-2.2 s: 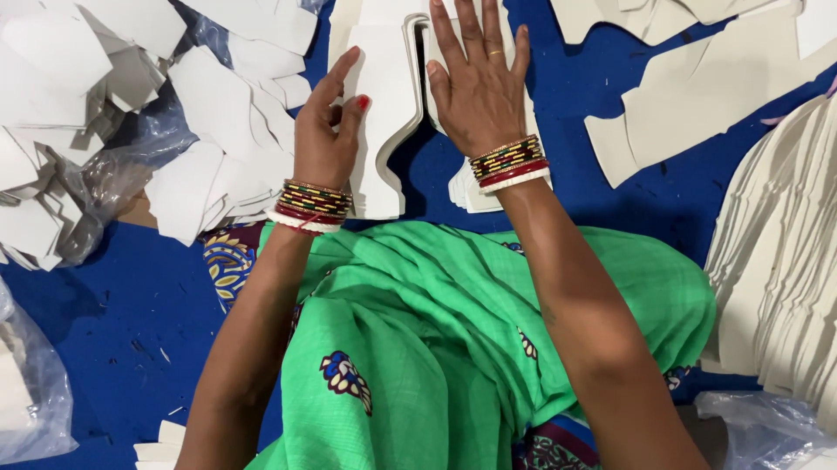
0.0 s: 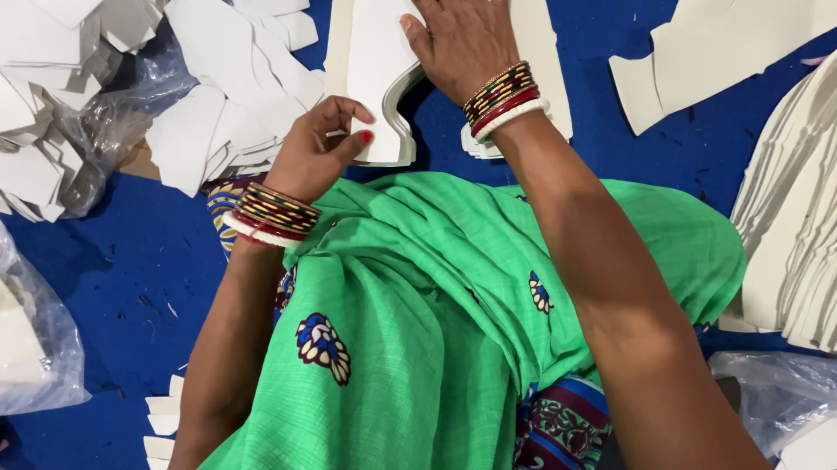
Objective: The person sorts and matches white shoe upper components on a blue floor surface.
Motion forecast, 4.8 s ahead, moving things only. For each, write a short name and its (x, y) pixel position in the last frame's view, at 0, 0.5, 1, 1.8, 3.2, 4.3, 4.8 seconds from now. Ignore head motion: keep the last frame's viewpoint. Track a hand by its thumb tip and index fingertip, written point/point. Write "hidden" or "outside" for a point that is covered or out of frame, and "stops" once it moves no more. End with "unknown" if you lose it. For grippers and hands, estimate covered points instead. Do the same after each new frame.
white shoe side lining piece: (377, 72) (379, 73) (375, 70) (219, 107) stops
white shoe side lining piece: (186, 137) (186, 137) (186, 137) (186, 137) (200, 85) (511, 9) (504, 8)
left hand: (369, 139)/(368, 126) (377, 145)/(371, 133) (393, 141)/(372, 130) (424, 189)/(395, 101) (178, 53)/(179, 39) outside outside

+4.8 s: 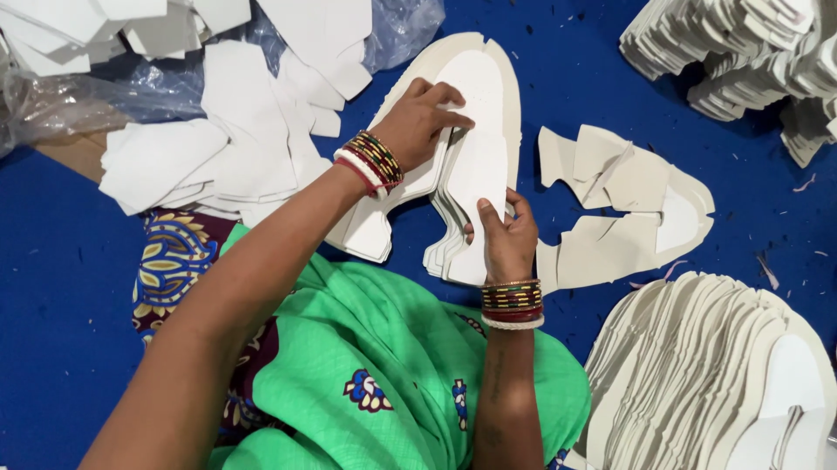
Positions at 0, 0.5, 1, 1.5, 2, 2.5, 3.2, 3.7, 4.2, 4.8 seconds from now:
beige shoe upper with white toe: (634, 213) (634, 213) (634, 213) (634, 213) (634, 213) (634, 213) (634, 213) (631, 212) (716, 178) (451, 136)
left hand: (435, 129)/(470, 124) (443, 130)/(473, 123) (452, 182)/(475, 125) (449, 176)/(468, 117) (448, 174)/(465, 114) (451, 191)/(474, 130) (505, 220)/(511, 134) (510, 212)/(503, 121) (453, 37)/outside (375, 154)/(370, 109)
right hand: (480, 201)/(494, 192) (476, 200)/(494, 189) (471, 203)/(496, 188) (461, 261)/(464, 241) (449, 259)/(455, 243) (421, 234)/(469, 195) (428, 281)/(475, 248) (593, 249)/(617, 270) (740, 210)/(817, 176) (488, 214)/(525, 184)

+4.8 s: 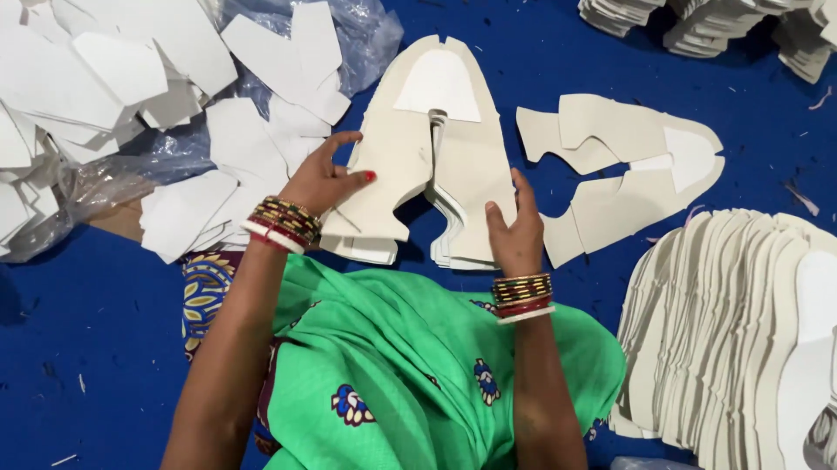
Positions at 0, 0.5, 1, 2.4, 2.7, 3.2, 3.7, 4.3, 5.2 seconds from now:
white shoe side lining piece: hidden hidden hidden hidden hidden (258, 150) (114, 67) (433, 127) (374, 177)
white curved shoe cutout: (246, 146) (246, 146) (246, 146) (229, 165) (262, 164) (243, 127) (217, 81) stops
left hand: (371, 177)/(360, 139) (380, 201)/(372, 145) (301, 151)/(253, 121) (193, 148)/(193, 140) (282, 149)/(253, 136) (225, 103)/(229, 97) (113, 42)/(102, 30) (418, 115)/(414, 80) (368, 175)/(361, 152)
right hand: (488, 205)/(517, 169) (398, 133)/(411, 84) (401, 132)/(415, 85) (399, 139)/(417, 90) (391, 145)/(417, 92) (393, 145)/(417, 93) (392, 147)/(416, 93) (420, 150)/(430, 109) (426, 143)/(425, 114)

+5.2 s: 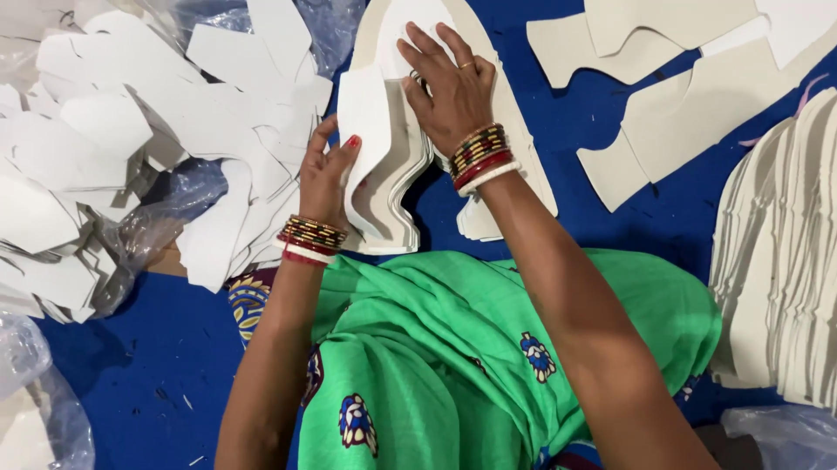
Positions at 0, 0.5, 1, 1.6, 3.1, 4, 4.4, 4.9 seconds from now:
left hand: (355, 138)/(345, 113) (361, 138)/(346, 112) (365, 140)/(347, 121) (367, 138)/(347, 120) (372, 156)/(329, 101) (366, 227)/(361, 213) (384, 177)/(349, 147) (432, 221)/(360, 158)
right hand: (410, 77)/(399, 40) (415, 149)/(390, 45) (427, 82)/(400, 33) (426, 81)/(400, 39) (401, 100)/(367, 70) (405, 98)/(372, 66) (397, 94)/(360, 63) (367, 111)/(351, 57)

